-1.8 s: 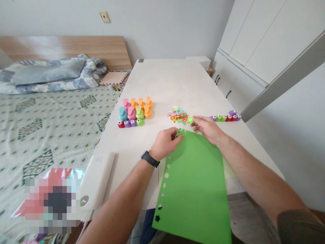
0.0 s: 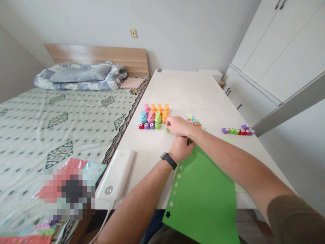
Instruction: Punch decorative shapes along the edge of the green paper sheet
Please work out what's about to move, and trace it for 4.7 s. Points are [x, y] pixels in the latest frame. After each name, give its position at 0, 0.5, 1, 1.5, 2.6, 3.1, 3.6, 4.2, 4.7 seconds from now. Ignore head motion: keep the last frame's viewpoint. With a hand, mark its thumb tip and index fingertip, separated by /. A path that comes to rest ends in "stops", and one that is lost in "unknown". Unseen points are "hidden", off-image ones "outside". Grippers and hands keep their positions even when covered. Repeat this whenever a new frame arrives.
green paper sheet: [203, 193] [201, 194] [201, 195] [203, 188] [204, 188] [205, 188] [204, 187] [202, 182] [203, 183]
small purple craft punch: [245, 127] [245, 127] [245, 127] hidden [214, 128] [206, 132] stops
left hand: [194, 142]/[196, 137] [190, 143]/[194, 140] [192, 142]/[195, 140] [194, 140]/[188, 146] [194, 139]/[189, 145] [197, 139]/[193, 145] stops
right hand: [167, 128]/[168, 126] [164, 126]/[164, 124] [164, 125]/[167, 122] [220, 118]/[223, 115] [214, 128]/[216, 128] [205, 136]/[202, 128] [206, 136]/[204, 130] stops

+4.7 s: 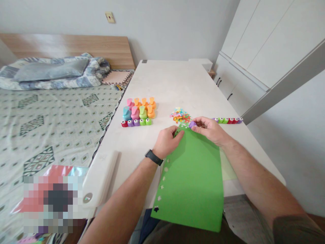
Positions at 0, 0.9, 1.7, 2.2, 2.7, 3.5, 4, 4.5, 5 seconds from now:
small purple craft punch: [193, 125] [192, 128] [192, 129] [193, 131] [193, 129] [192, 128] [192, 129] [191, 131] [190, 131]
left hand: [183, 131]/[179, 138] [186, 132]/[181, 138] [186, 133]/[181, 139] [186, 133]/[182, 139] [186, 133]/[183, 138] [186, 132]/[182, 138] [186, 132]/[181, 138] [195, 138]/[184, 138] [193, 138]/[186, 135]
right hand: [192, 129]/[191, 123] [190, 135]/[189, 128] [190, 136]/[190, 130] [190, 138]/[190, 132] [190, 136]/[189, 130] [189, 136]/[189, 130] [189, 136]/[189, 130] [189, 137]/[189, 133] [188, 138]/[187, 133]

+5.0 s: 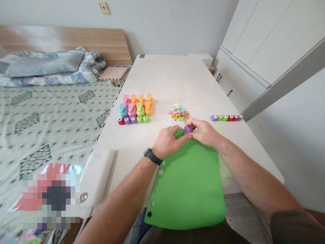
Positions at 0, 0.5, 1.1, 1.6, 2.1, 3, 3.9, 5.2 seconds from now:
green paper sheet: [188, 178] [188, 178] [188, 177] [188, 177] [188, 177] [188, 184] [188, 186] [187, 181]
small purple craft punch: [188, 129] [188, 129] [192, 120] [191, 118] [193, 116] [152, 118] stops
left hand: [191, 136]/[184, 133] [191, 137]/[182, 136] [183, 131]/[177, 138] [183, 132]/[177, 139] [183, 132]/[177, 139] [182, 134]/[183, 133] [178, 136]/[181, 135] [183, 133]/[178, 139]
right hand: [187, 136]/[186, 131] [186, 135]/[186, 130] [193, 118]/[189, 120] [193, 116]/[190, 119] [195, 115]/[192, 116] [150, 120]/[153, 117] [151, 121]/[151, 118] [189, 106]/[192, 103]

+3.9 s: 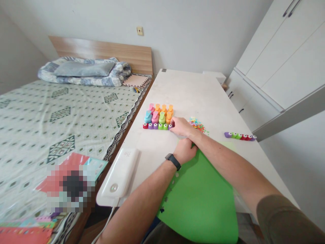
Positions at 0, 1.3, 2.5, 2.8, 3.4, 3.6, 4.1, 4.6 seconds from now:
green paper sheet: [202, 195] [202, 189] [204, 187] stops
small purple craft punch: [228, 135] [228, 135] [228, 135] [228, 135] [228, 135] [228, 134] [225, 130] [222, 133]
left hand: [195, 146]/[197, 145] [200, 144]/[195, 149] stops
right hand: [171, 129]/[171, 126] [209, 121]/[211, 119] [273, 130]/[276, 128] [266, 129]/[267, 127] [229, 134]/[230, 132] [229, 134]/[230, 134] [227, 133]/[227, 130] [222, 137]/[222, 130]

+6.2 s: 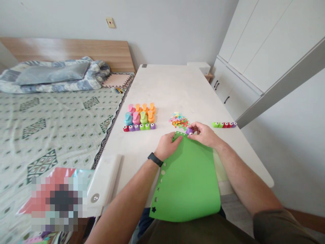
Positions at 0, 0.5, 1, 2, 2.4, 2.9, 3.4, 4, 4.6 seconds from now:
right hand: [188, 137]/[188, 129] [189, 138]/[189, 129] [189, 139]/[189, 130] [188, 140]/[188, 132] [188, 141]/[187, 132] [187, 140]/[185, 133] [188, 141]/[185, 134] [188, 142]/[185, 136] [187, 141]/[186, 137]

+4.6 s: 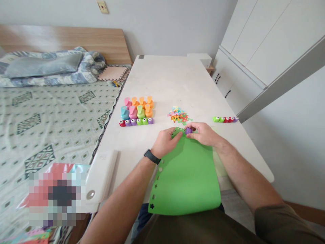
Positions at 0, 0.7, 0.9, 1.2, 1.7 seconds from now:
small purple craft punch: [188, 131] [187, 130] [189, 125] [191, 120] [191, 120]
right hand: [186, 136]/[185, 132] [186, 137]/[183, 131] [187, 131]/[186, 125] [192, 118]/[189, 119] [192, 117]/[189, 121]

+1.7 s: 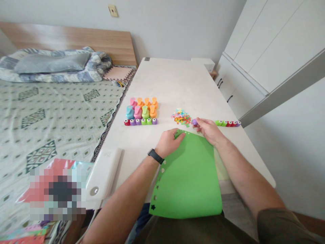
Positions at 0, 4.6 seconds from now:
small purple craft punch: [194, 122] [122, 129]
right hand: [196, 119]/[193, 123] [157, 117]/[160, 111]

